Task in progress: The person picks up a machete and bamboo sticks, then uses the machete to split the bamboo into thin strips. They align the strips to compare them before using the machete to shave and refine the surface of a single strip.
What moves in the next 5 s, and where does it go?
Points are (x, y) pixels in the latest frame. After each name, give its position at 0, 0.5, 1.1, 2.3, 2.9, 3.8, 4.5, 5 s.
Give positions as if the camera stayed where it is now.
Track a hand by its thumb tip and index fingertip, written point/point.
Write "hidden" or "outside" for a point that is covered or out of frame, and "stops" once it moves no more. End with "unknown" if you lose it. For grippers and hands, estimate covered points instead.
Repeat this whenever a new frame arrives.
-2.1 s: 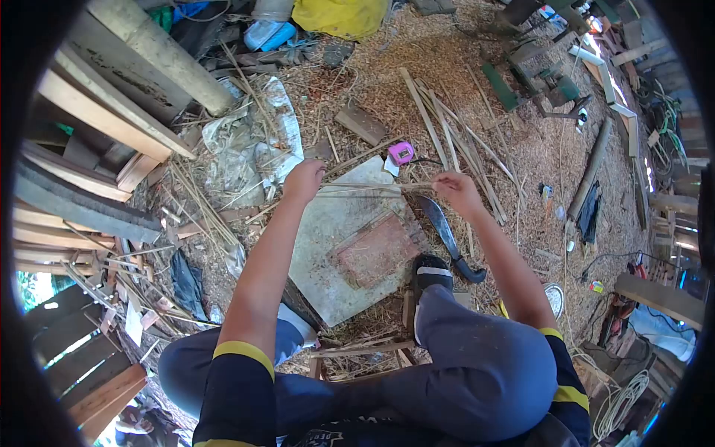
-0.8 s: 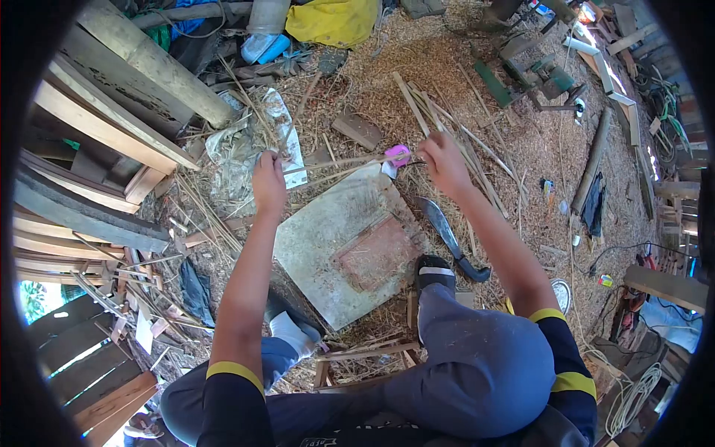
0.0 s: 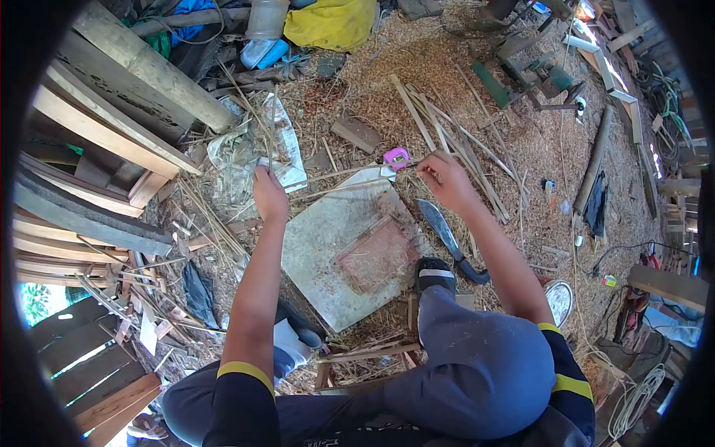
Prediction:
thin bamboo strip: (344, 172) (350, 169) (347, 148) (160, 437) (164, 359) (114, 281) (258, 294) (342, 289)
thin bamboo strip: (344, 187) (350, 192) (372, 172) hidden outside outside outside hidden
left hand: (272, 172)/(268, 172) (273, 173)/(269, 173) (276, 171)/(272, 169) outside/(150, 425) (119, 341)/(105, 309) (176, 315)/(187, 302) (292, 368)/(298, 354) (313, 370)/(321, 357)
right hand: (423, 174)/(423, 169) (423, 186)/(420, 182) (449, 179)/(445, 174) unknown

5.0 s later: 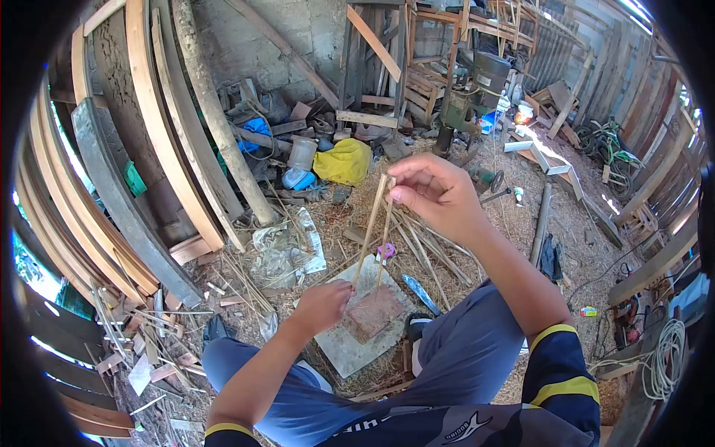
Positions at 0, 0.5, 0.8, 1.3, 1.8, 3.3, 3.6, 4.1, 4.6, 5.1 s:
left hand: (347, 298)/(351, 296) (345, 303)/(352, 297) (349, 300)/(352, 296) (353, 298)/(351, 296) (353, 300)/(351, 298) (355, 303)/(352, 301) (356, 304)/(353, 303) (363, 298)/(365, 286) stops
right hand: (396, 196)/(389, 174) (397, 197)/(389, 176) (397, 194)/(389, 175) (397, 186)/(392, 170) (396, 188)/(390, 171) (392, 198)/(383, 184) (391, 198)/(382, 183) (389, 199)/(381, 186) (387, 200)/(381, 186) (386, 206)/(379, 193)

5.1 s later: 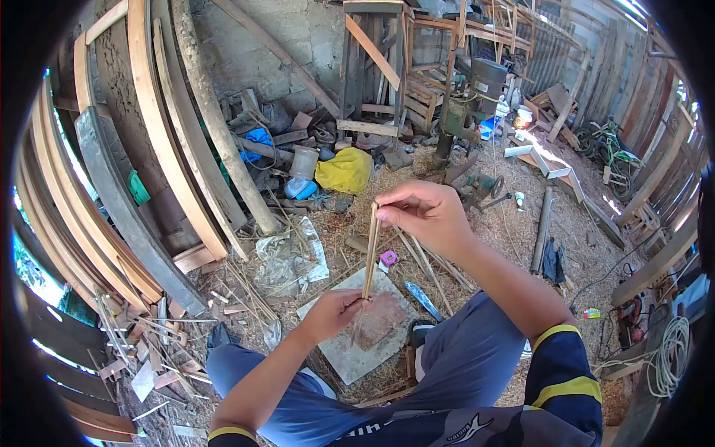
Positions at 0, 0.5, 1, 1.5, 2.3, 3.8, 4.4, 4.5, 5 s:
thin bamboo strip: (369, 253) (367, 251) (367, 253) (367, 255) (370, 266) (356, 271) (302, 254) (300, 251) (284, 245)
thin bamboo strip: (373, 253) (371, 252) (371, 253) (370, 256) (373, 268) (360, 273) (305, 257) (303, 255) (285, 249)
left hand: (364, 305)/(370, 295) (361, 302)/(365, 294) (361, 305)/(366, 295) (362, 308)/(365, 299) (362, 305)/(368, 291) (360, 286)/(366, 282) (263, 234)/(268, 229) (255, 234)/(260, 229) (243, 236)/(247, 231)
right hand: (384, 214)/(378, 202) (385, 214)/(378, 199) (385, 215)/(378, 202) (382, 218)/(374, 203) (383, 208)/(375, 196) (389, 194)/(381, 186) (375, 228)/(369, 225) (370, 241)/(364, 234) (360, 275)/(351, 250)

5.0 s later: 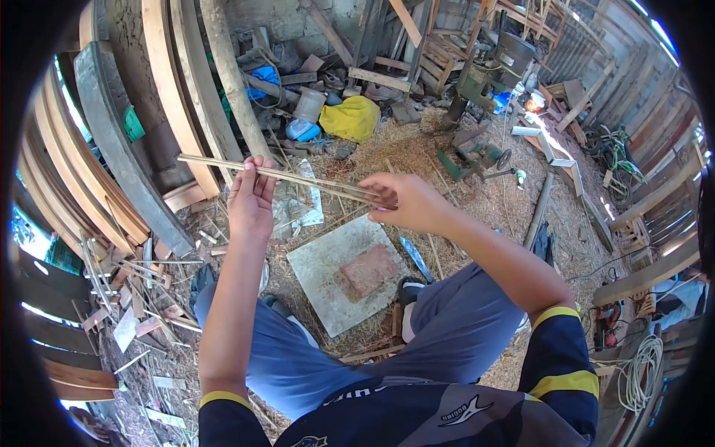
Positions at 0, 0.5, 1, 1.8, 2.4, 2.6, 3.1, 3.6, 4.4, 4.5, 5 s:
thin bamboo strip: (293, 177) (287, 175) (290, 175) (283, 172) (275, 175) (275, 175) (251, 190) (263, 181) (302, 176) (308, 175) (311, 174)
thin bamboo strip: (293, 181) (287, 178) (289, 178) (283, 176) (274, 179) (274, 179) (252, 194) (264, 185) (302, 180) (308, 179) (310, 178)
left hand: (247, 165)/(252, 160) (239, 169)/(244, 163) (239, 168)/(243, 161) (233, 165)/(239, 161) (241, 168)/(245, 164) (249, 168)/(255, 164) (162, 185)/(166, 164) (165, 176)/(172, 178) (165, 181)/(168, 190) (167, 179)/(169, 190) (172, 178)/(174, 187)
right hand: (372, 217)/(365, 189) (384, 203)/(373, 181) (384, 201)/(375, 183) (381, 202)/(374, 190) (369, 200)/(367, 191) (368, 201)/(367, 198) (364, 209)/(367, 211) (379, 191)/(379, 194) (402, 161)/(390, 167) (406, 162)/(395, 166) (405, 177)/(400, 177)

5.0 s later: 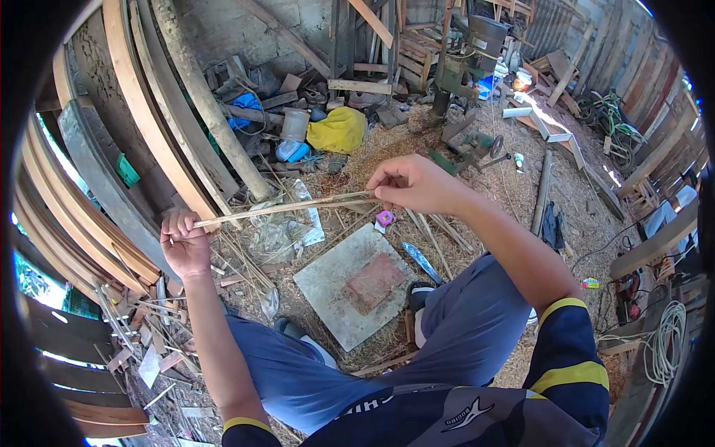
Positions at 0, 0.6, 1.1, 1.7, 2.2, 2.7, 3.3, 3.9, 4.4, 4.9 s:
thin bamboo strip: (285, 206) (281, 208) (280, 209) (281, 210) (267, 198) (249, 203) (261, 230) (307, 251) (348, 271) (363, 277)
thin bamboo strip: (285, 209) (281, 211) (281, 211) (282, 213) (267, 201) (250, 208) (264, 231) (308, 260) (346, 281) (358, 287)
left hand: (162, 227)/(166, 235) (167, 226)/(171, 234) (167, 232)/(171, 236) (169, 231)/(173, 235) (174, 226)/(186, 222) (253, 213)/(278, 205) (273, 230)/(281, 226) (321, 252)/(318, 249) (344, 276)/(342, 273) (357, 279)/(356, 276)
right hand: (378, 192)/(375, 192) (366, 205)/(368, 197) (364, 207)/(361, 193) (366, 203)/(368, 195) (369, 194)/(375, 188) (350, 199)/(357, 196) (332, 214)/(339, 211) (350, 218)/(352, 214) (418, 236)/(419, 229) (443, 282)/(446, 274)

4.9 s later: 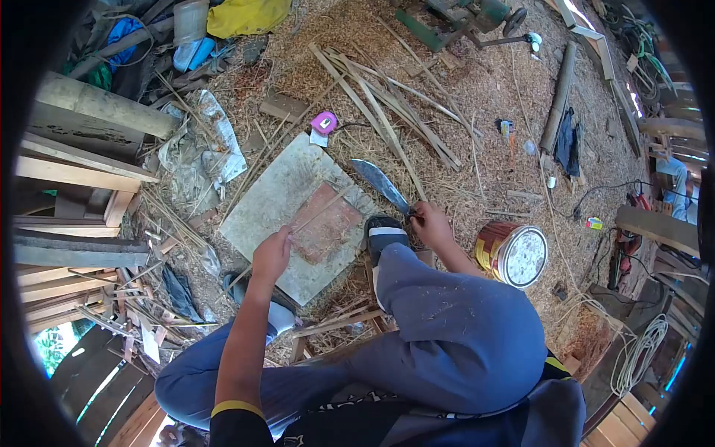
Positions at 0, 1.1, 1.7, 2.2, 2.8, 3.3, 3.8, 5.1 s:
machete with black handle: (388, 191) (376, 155) (311, 175) (284, 177) (260, 198) (315, 146) (357, 147) (399, 225)
thin bamboo strip: (296, 231) (294, 197) (233, 205) (194, 211) (151, 240) hidden hidden hidden
thin bamboo strip: (298, 232) (303, 213) (299, 242) (299, 242) (299, 242) (299, 242) (309, 166) (410, 165)
left hand: (288, 238)/(288, 232) (282, 200)/(278, 192) (239, 189)/(239, 182) (200, 223)/(197, 220) (167, 246)/(162, 244) (261, 216)/(259, 209) (310, 177)/(306, 172) (396, 271)/(400, 267)
right hand: (415, 219)/(419, 207) (392, 199)/(403, 177) (335, 210)/(339, 192) (312, 209)/(313, 194) (290, 223)/(290, 207) (330, 190)/(337, 182) (363, 192)/(370, 198) (480, 275)/(504, 263)

